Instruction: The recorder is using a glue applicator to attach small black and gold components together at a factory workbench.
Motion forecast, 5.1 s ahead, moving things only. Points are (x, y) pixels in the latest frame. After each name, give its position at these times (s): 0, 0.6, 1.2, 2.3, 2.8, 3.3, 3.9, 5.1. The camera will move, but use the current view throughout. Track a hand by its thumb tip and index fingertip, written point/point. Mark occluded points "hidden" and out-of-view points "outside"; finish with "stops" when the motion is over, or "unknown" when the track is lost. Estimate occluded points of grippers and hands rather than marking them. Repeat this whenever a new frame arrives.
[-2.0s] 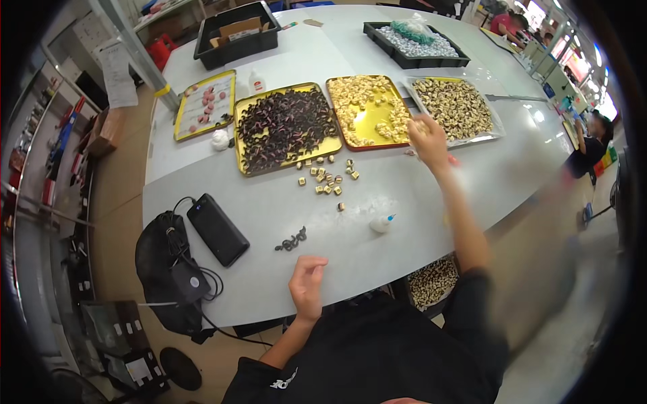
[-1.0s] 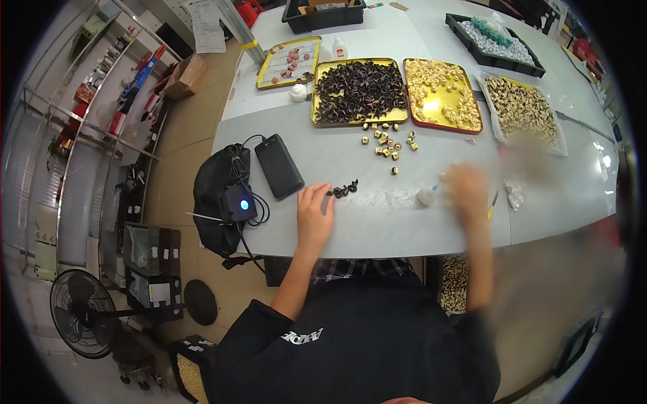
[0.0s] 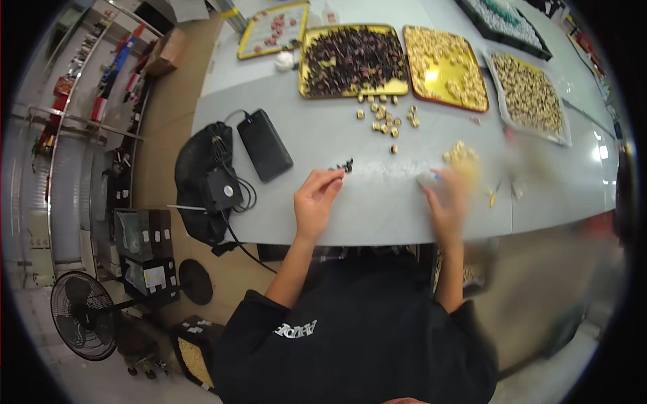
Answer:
glue bottle with blue tip: (428, 180) (435, 186) (431, 201) (427, 208) (427, 206) (428, 205) (430, 206) (441, 202)
black C-shaped piece: (338, 172) (375, 204) (381, 219) (384, 224) (386, 224) (386, 225) (386, 226) (374, 215)
left hand: (340, 183)/(341, 173) (372, 205)/(379, 192) (382, 226)/(384, 211) (386, 230)/(387, 214) (387, 231)/(388, 214) unknown
right hand: (438, 191)/(444, 173) (444, 185)/(435, 170) (449, 195)/(434, 182) (445, 200)/(432, 191) unknown

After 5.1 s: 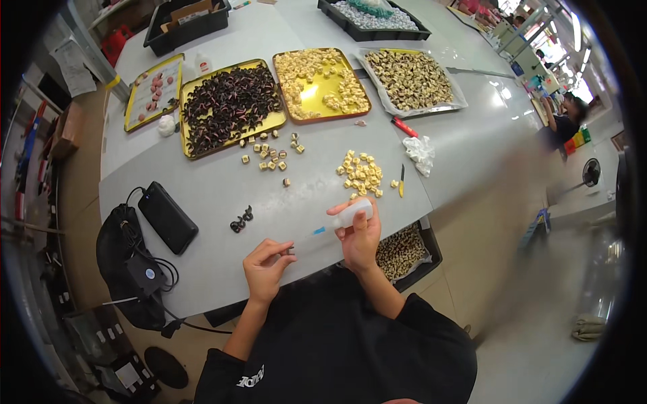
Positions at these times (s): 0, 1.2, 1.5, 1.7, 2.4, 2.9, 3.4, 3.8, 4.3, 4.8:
glue bottle with blue tip: (349, 215) (338, 249) (338, 248) (350, 234) (328, 213) stops
black C-shaped piece: (291, 250) (304, 249) (304, 250) (303, 249) (296, 250) (296, 252) (300, 255) (310, 267) (312, 264) (325, 250)
small gold piece: hidden hidden hidden hidden hidden hidden (357, 246) (324, 257) (319, 263) (327, 253)
left hand: (294, 257)/(292, 244) (306, 260)/(301, 245) (307, 261)/(302, 244) (306, 260)/(300, 244) (302, 260)/(295, 243) (303, 262)/(295, 244) (307, 264)/(299, 248) (312, 275)/(306, 259) (314, 272)/(308, 256) (309, 266)/(300, 251)
right hand: (359, 211)/(352, 207) (349, 251)/(352, 232) (352, 248)/(353, 231) (364, 231)/(358, 221) (326, 222)/(337, 199) (359, 202)/(360, 193) (354, 246)/(356, 239) (322, 259)/(322, 252) (317, 261)/(315, 256) (323, 253)/(313, 245)

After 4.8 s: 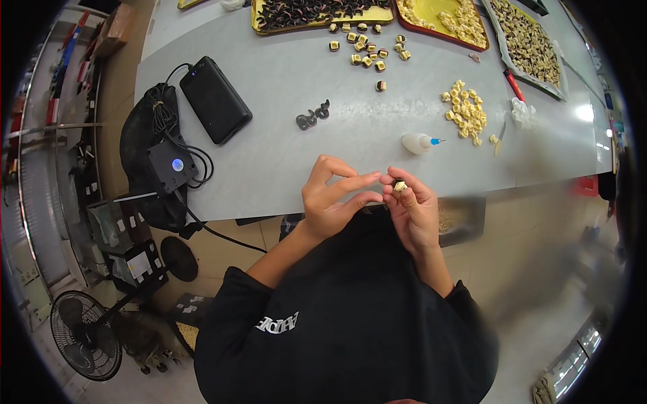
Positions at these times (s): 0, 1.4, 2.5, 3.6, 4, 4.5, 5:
glue bottle with blue tip: (417, 142) (417, 142) (417, 142) (417, 142) (431, 153) (422, 152) (420, 160)
black C-shaped piece: (399, 183) (372, 72) stops
small gold piece: (400, 187) (372, 72) stops
black C-shaped piece: hidden hidden (300, 140) (299, 151) (335, 160) (357, 170) (362, 177)
left hand: (378, 197)/(377, 176) (313, 131)/(303, 114) (311, 141)/(301, 130) (302, 155)/(297, 146) (338, 167)/(336, 152) (357, 181)/(358, 159) (363, 186)/(364, 160)
right hand: (401, 186)/(388, 172) (393, 188)/(398, 170) (435, 156)/(452, 142) (420, 151)/(436, 132) (426, 153)/(431, 132) (427, 149)/(423, 138) (438, 153)/(422, 147)

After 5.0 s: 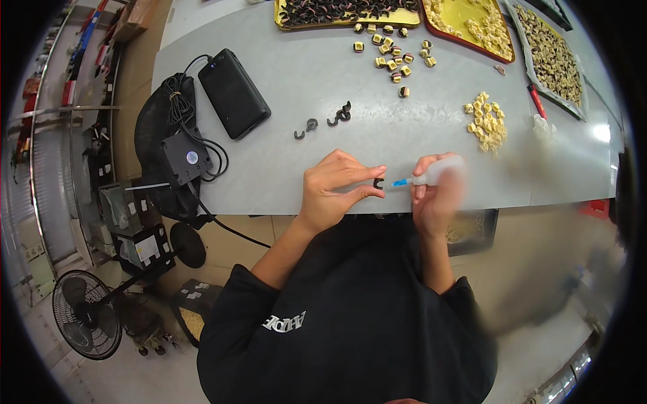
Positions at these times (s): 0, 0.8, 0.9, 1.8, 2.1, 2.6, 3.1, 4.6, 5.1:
glue bottle with blue tip: (439, 172) (439, 174) (439, 173) (439, 175) (449, 173) (455, 158) (441, 151) stops
right hand: (457, 167)/(441, 158) (450, 169)/(439, 162) (451, 170)/(440, 162) (449, 173)/(440, 163) (464, 173)/(451, 161) (443, 164)/(468, 153) (474, 165)/(492, 156) (393, 193)/(398, 172) (384, 197)/(378, 177)

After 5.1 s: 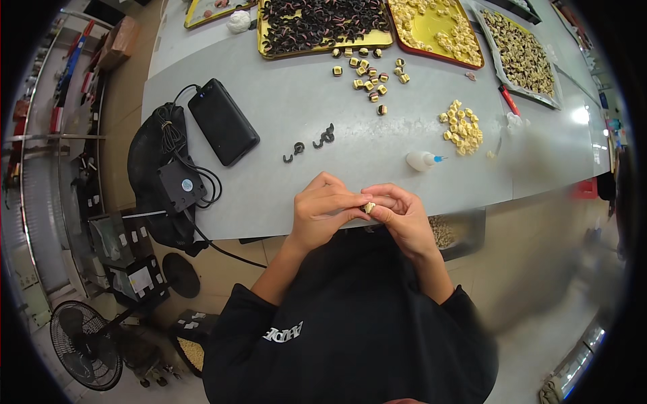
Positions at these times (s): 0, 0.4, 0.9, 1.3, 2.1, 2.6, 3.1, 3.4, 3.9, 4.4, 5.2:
glue bottle with blue tip: (421, 161) (421, 161) (421, 161) (421, 161) (421, 161) (421, 161) (421, 161) (421, 161) (419, 161) (418, 164) (410, 179)
black C-shaped piece: (364, 207) (381, 192) (380, 204) (370, 217) (368, 203) (364, 216) (384, 122) (388, 113) stops
small gold piece: (370, 207) (384, 196) (379, 207) (373, 215) (368, 204) (366, 218) (384, 122) (388, 113) stops
black C-shaped piece: (288, 159) (288, 159) (288, 159) (288, 159) (288, 159) (288, 159) (288, 159) (295, 161) (329, 179) (345, 188) (359, 197)
left hand: (364, 214)/(365, 197) (350, 197)/(349, 185) (300, 178)/(299, 167) (366, 223)/(369, 206) (364, 213)/(363, 199) (367, 220)/(368, 209) (294, 165)/(285, 153) (296, 166)/(291, 162) (329, 187)/(323, 177) (345, 190)/(336, 170) (358, 199)/(351, 183)
right hand: (372, 209)/(365, 192) (384, 197)/(371, 184) (379, 208)/(374, 187) (376, 216)/(373, 183) (373, 206)/(368, 182) (371, 216)/(372, 190) (377, 169)/(382, 145) (414, 206)/(423, 185) (414, 165)/(423, 144) (421, 164)/(417, 150) (420, 172)/(409, 164)

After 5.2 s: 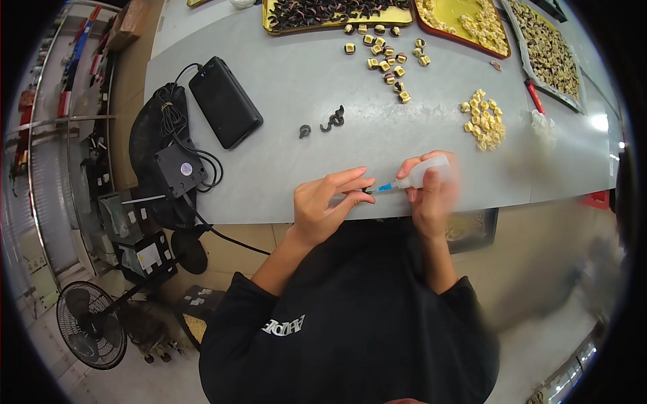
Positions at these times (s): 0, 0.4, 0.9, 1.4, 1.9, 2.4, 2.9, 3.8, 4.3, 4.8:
glue bottle with blue tip: (426, 173) (425, 172) (428, 173) (425, 175) (429, 176) (431, 177) (451, 159) (441, 154) stops
right hand: (436, 167)/(425, 156) (433, 165)/(423, 158) (439, 165)/(428, 158) (435, 169)/(425, 160) (440, 171)/(431, 160) (440, 173)/(431, 162) (443, 166)/(465, 153) (478, 155)/(485, 144) (478, 150)/(487, 146) (482, 156)/(490, 150)

